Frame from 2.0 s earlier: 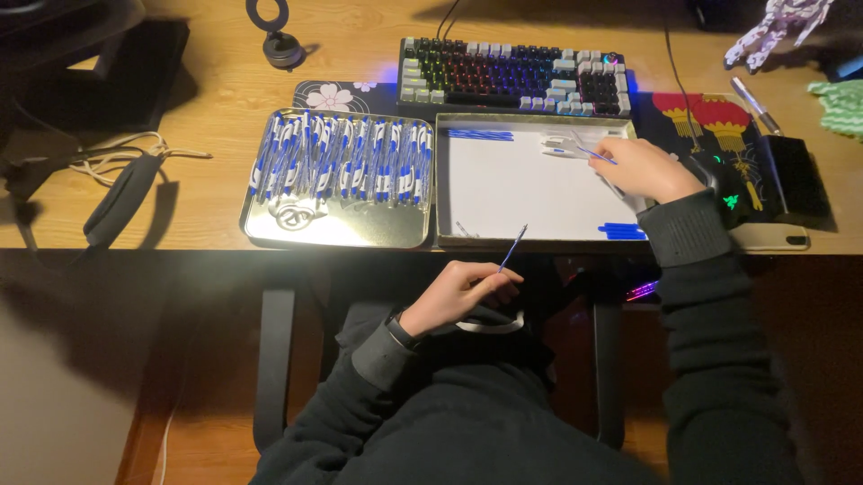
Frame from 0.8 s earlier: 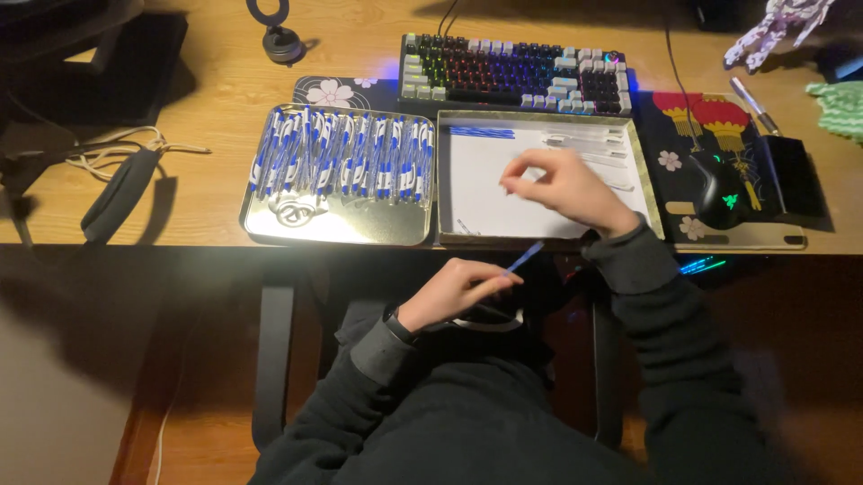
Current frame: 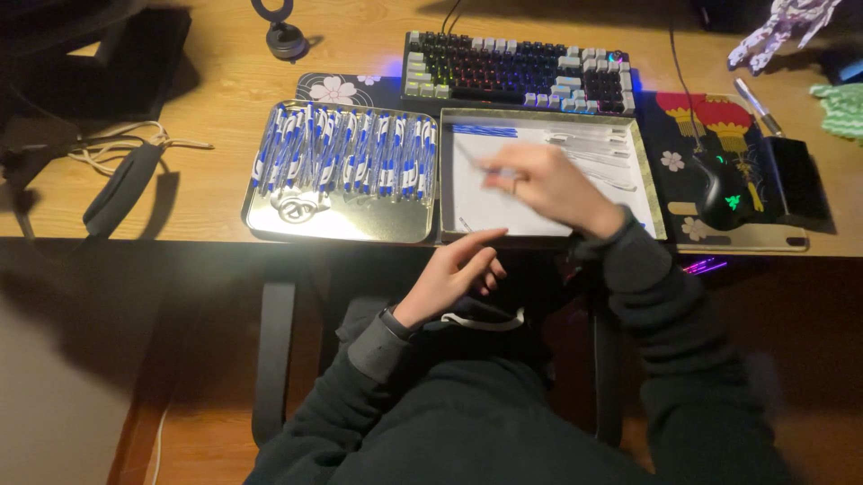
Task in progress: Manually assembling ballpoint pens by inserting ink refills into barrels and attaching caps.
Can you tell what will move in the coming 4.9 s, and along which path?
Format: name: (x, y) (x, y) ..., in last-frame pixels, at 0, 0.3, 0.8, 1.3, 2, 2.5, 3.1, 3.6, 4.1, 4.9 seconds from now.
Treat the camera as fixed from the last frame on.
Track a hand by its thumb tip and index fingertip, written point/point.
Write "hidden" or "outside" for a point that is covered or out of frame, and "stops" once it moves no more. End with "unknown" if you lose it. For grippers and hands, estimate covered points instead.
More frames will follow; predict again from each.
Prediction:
blue ink refill: (488, 156) (478, 132) (466, 130) (485, 133) stops
thin blue rod: (472, 160) (482, 149) hidden hidden (558, 168) (547, 174) (542, 181) (524, 187) (515, 204) (520, 198)
clear pen barrel with white clip: hidden hidden hidden hidden hidden (314, 173) (476, 191) (371, 170) (350, 164) (405, 155)
blue pen cap: hidden hidden hidden hidden hidden hidden (510, 172) hidden hidden (432, 115)
left hand: (490, 252)/(505, 229) (498, 260)/(514, 244) (500, 264)/(515, 246) (477, 248)/(492, 225) (328, 196)/(328, 187) (316, 197)/(309, 177) (436, 216)/(436, 200) (372, 203)/(377, 182) (350, 199)/(354, 181) (385, 193)/(372, 169)
right hand: (483, 184)/(478, 177) (501, 153)/(507, 152) (481, 135)/(489, 132) (492, 140)/(505, 149) (548, 181)/(546, 206) (537, 186)/(535, 213) (536, 187)/(530, 190) (536, 199)/(529, 188) (532, 209)/(527, 199) (535, 205)/(544, 207)

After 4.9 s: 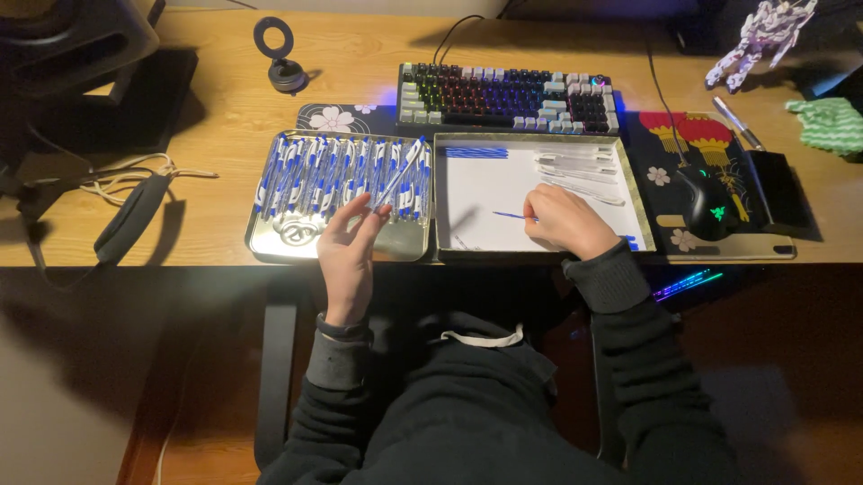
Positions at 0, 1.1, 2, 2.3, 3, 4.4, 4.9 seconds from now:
thin blue rod: (511, 216) (496, 214) (519, 283) (510, 284) (518, 240) (602, 222) (611, 221)
clear pen barrel with white clip: (398, 178) (480, 271) (463, 253) (454, 244) (483, 259) (511, 309) (510, 304)
blue pen cap: (422, 140) hidden (430, 223) (430, 226) (493, 249) (602, 242) (604, 243)
left hand: (379, 214)/(366, 192) (479, 267)/(493, 263) (456, 240)/(458, 233) (455, 243)/(453, 232) (490, 275)/(482, 257) (512, 321)/(518, 312) (509, 316)/(516, 307)
right hand: (526, 222)/(535, 223) (490, 227)/(480, 232) (477, 260)/(464, 250) (472, 261)/(461, 251) (502, 248)/(486, 239) (599, 231)/(596, 228) (603, 233)/(604, 237)

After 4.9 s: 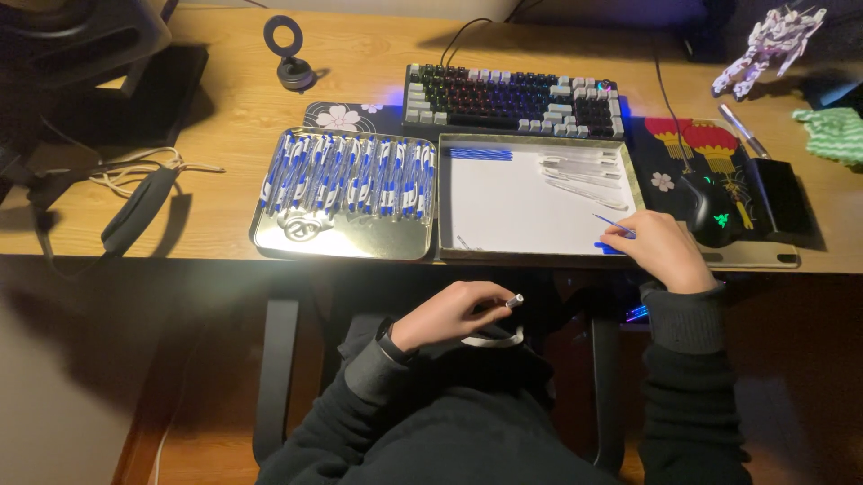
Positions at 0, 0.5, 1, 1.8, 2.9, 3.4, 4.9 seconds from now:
thin blue rod: (614, 224) (561, 271) (555, 258) (546, 237) (593, 181) (605, 167) (585, 175)
clear pen barrel with white clip: (511, 303) (497, 281) (506, 263) (507, 241) (596, 198) (572, 183) (576, 194)
left hand: (510, 314)/(517, 306) (497, 285)/(504, 265) (484, 265)/(492, 251) (501, 279)/(514, 285) stops
right hand: (606, 235)/(606, 239) (543, 275)/(533, 272) (548, 280)/(539, 272) (503, 251)/(498, 240) (586, 194)/(597, 196) (591, 183)/(593, 179) (569, 192)/(569, 185)

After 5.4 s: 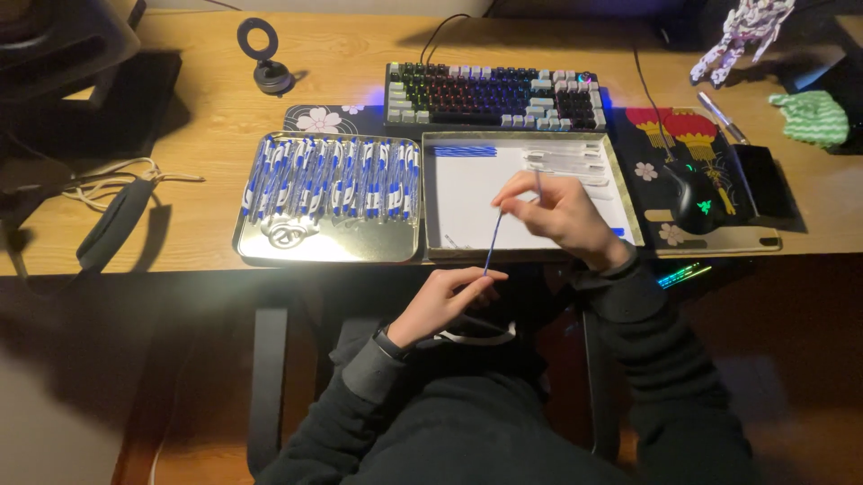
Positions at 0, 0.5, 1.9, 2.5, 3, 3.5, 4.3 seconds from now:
thin blue rod: (538, 182) (477, 199) hidden hidden (524, 178) (518, 179) (516, 181)
blue ink refill: (494, 241) (539, 296) (454, 149) (452, 151) (465, 153) stops
small metal spring: (502, 212) (472, 229) (463, 240) stops
left hand: (489, 281)/(506, 277) (505, 317)/(513, 314) (476, 267)/(492, 249) (472, 265)/(487, 246) (437, 245)/(446, 226) (360, 200)/(352, 183) (341, 200)/(335, 181)
right hand: (505, 201)/(495, 200) (468, 223)/(464, 214) (469, 156)/(469, 152) (469, 158)/(477, 166) (518, 176)/(503, 183) (508, 174)/(498, 191) (506, 176)/(502, 198)

